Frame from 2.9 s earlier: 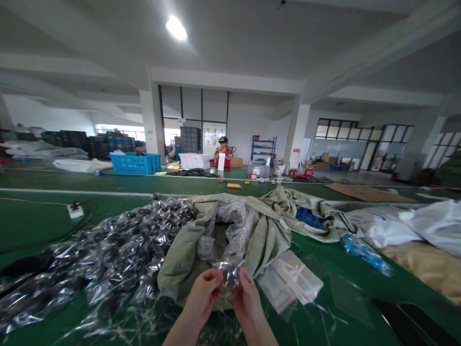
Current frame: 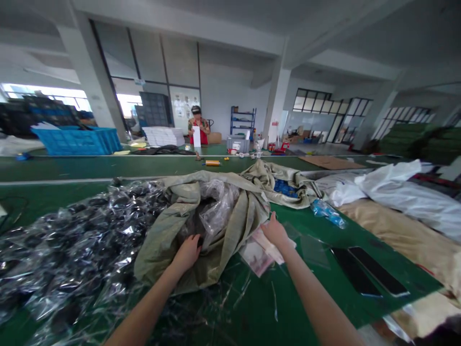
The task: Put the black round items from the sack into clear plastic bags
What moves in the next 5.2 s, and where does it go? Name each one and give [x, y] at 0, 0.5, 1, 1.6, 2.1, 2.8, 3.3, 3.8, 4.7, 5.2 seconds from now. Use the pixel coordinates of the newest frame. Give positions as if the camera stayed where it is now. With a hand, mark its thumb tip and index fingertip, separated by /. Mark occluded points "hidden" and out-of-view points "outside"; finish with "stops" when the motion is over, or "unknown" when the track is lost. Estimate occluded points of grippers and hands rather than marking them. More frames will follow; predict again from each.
black round item: [200, 241] [196, 242] [200, 250] [201, 257] [202, 265] [203, 263] [205, 264] [192, 255] [158, 287] hidden
clear plastic bag: hidden hidden [255, 257] [235, 241] [216, 255] [218, 256] [219, 250] [207, 234] [198, 249] [187, 260]
left hand: [197, 246]/[199, 236] [201, 242]/[198, 237] [202, 251]/[199, 238] [225, 258]/[224, 240] [209, 247]/[208, 253] [220, 255]/[216, 251] [218, 258]/[219, 254] [196, 245]/[198, 245] [177, 264]/[182, 268] unknown
right hand: [263, 223]/[272, 212] [249, 257]/[253, 249] [257, 261]/[258, 260] [250, 233]/[257, 235] [239, 259]/[231, 239] [219, 255]/[218, 259] [220, 251]/[223, 259] [248, 192]/[253, 197] [215, 261]/[230, 296] unknown

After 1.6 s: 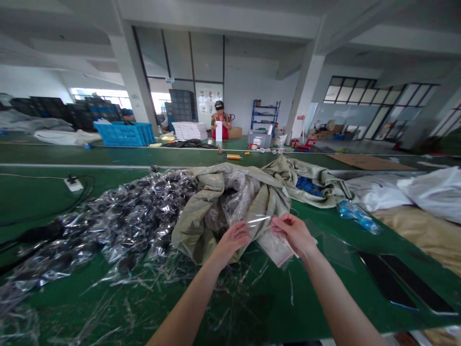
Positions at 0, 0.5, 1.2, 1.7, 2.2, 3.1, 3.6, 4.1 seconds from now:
black round item: [225, 237] [228, 242] [230, 240] [231, 241] [221, 232] [212, 236] hidden hidden
clear plastic bag: [258, 226] [240, 236] [242, 236] [243, 231] [233, 217] [238, 215] [229, 223] [220, 231]
left hand: [249, 239]/[247, 224] [235, 228]/[232, 234] [244, 235]/[241, 232] [243, 237]/[243, 235] [224, 224]/[225, 225] [223, 224]/[228, 226] unknown
right hand: [273, 220]/[279, 224] [261, 242]/[254, 224] [244, 236]/[242, 239] [245, 232]/[247, 240] [274, 181]/[278, 187] [252, 226]/[264, 253] unknown

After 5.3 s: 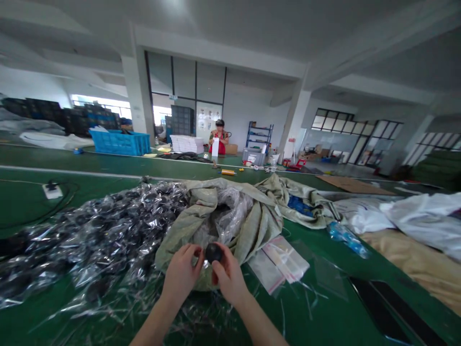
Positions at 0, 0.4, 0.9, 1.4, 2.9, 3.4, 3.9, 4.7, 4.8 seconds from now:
black round item: [213, 253] [213, 258] [212, 255] [214, 252] [226, 234] [222, 220] [221, 227] hidden hidden
clear plastic bag: [204, 252] [204, 240] [197, 236] [200, 239] [216, 234] [223, 234] stops
left hand: [202, 252]/[201, 255] [204, 249]/[205, 253] [203, 254]/[204, 256] [204, 255]/[206, 254] [216, 237]/[217, 238] [216, 222]/[216, 224] [212, 221]/[212, 223] [209, 228]/[210, 231] [209, 228]/[210, 232]
right hand: [212, 263]/[211, 247] [217, 273]/[211, 248] [216, 267]/[211, 246] [216, 262]/[214, 247] [229, 229]/[226, 231] [230, 217]/[228, 216] [229, 221]/[228, 227] stops

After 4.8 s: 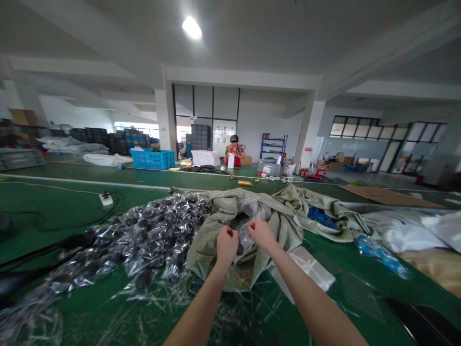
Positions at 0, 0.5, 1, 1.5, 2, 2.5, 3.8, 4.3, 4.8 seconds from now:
black round item: hidden hidden [238, 272] [236, 311] [248, 304] [226, 282] hidden hidden hidden
clear plastic bag: [245, 241] [241, 241] [242, 259] [244, 291] [247, 288] [232, 267] [234, 264] [238, 251] [222, 248]
left hand: [232, 233]/[233, 236] [232, 236]/[232, 238] [228, 261]/[236, 256] [231, 293]/[237, 289] [241, 301]/[240, 295] [224, 270]/[221, 273] [231, 268]/[238, 263] [230, 263]/[237, 257] [219, 260]/[223, 260]
right hand: [252, 227]/[248, 233] [248, 226]/[247, 230] [243, 239]/[244, 247] [246, 265]/[248, 268] [243, 268]/[245, 272] [244, 252]/[244, 256] unknown

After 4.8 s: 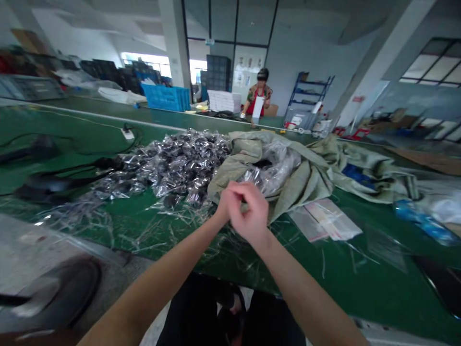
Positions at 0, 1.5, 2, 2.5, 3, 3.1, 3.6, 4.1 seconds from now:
black round item: hidden [280, 204] [266, 208] [263, 210] [262, 213] [262, 214] [261, 214] [265, 208]
clear plastic bag: [251, 180] [284, 199] [267, 200] [264, 205] [265, 209] [265, 210] [264, 211] [267, 204]
left hand: [243, 194]/[247, 195] [257, 239]/[273, 231] [260, 192]/[257, 192] [258, 193]/[253, 195] [268, 198]/[269, 195] [270, 198]/[270, 195] [266, 197]/[265, 199] [230, 170]/[228, 173]
right hand: [229, 197]/[226, 197] [294, 192]/[291, 195] [278, 195]/[276, 198] [279, 194]/[275, 198] [271, 197]/[267, 196] [271, 197]/[267, 196] [271, 199]/[265, 198] [278, 196]/[275, 196]

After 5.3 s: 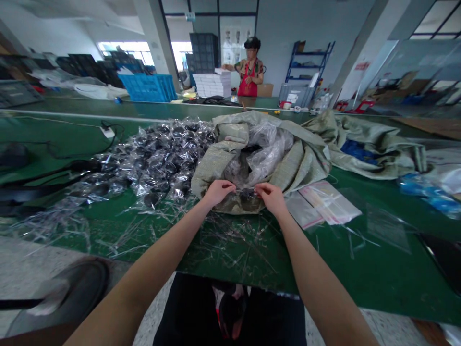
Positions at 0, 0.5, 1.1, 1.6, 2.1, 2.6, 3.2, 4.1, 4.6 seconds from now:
black round item: [247, 196] [248, 200] [246, 203] [246, 202] [245, 198] [247, 192] [201, 153] hidden hidden
clear plastic bag: [246, 194] [248, 196] [245, 197] [245, 196] [245, 196] [247, 189] [202, 151] hidden hidden
left hand: [236, 188]/[236, 190] [241, 186]/[236, 193] [239, 193]/[236, 201] [239, 197]/[236, 202] [239, 197]/[239, 197] [240, 190]/[239, 192] [212, 157]/[207, 157] [259, 172]/[260, 171] [247, 191]/[247, 181]
right hand: [256, 189]/[254, 187] [258, 190]/[255, 186] [255, 199]/[258, 186] [254, 201]/[257, 188] [251, 201]/[252, 197] [252, 197]/[253, 195] [267, 181]/[266, 186] [290, 215]/[294, 211] [298, 210]/[301, 212]

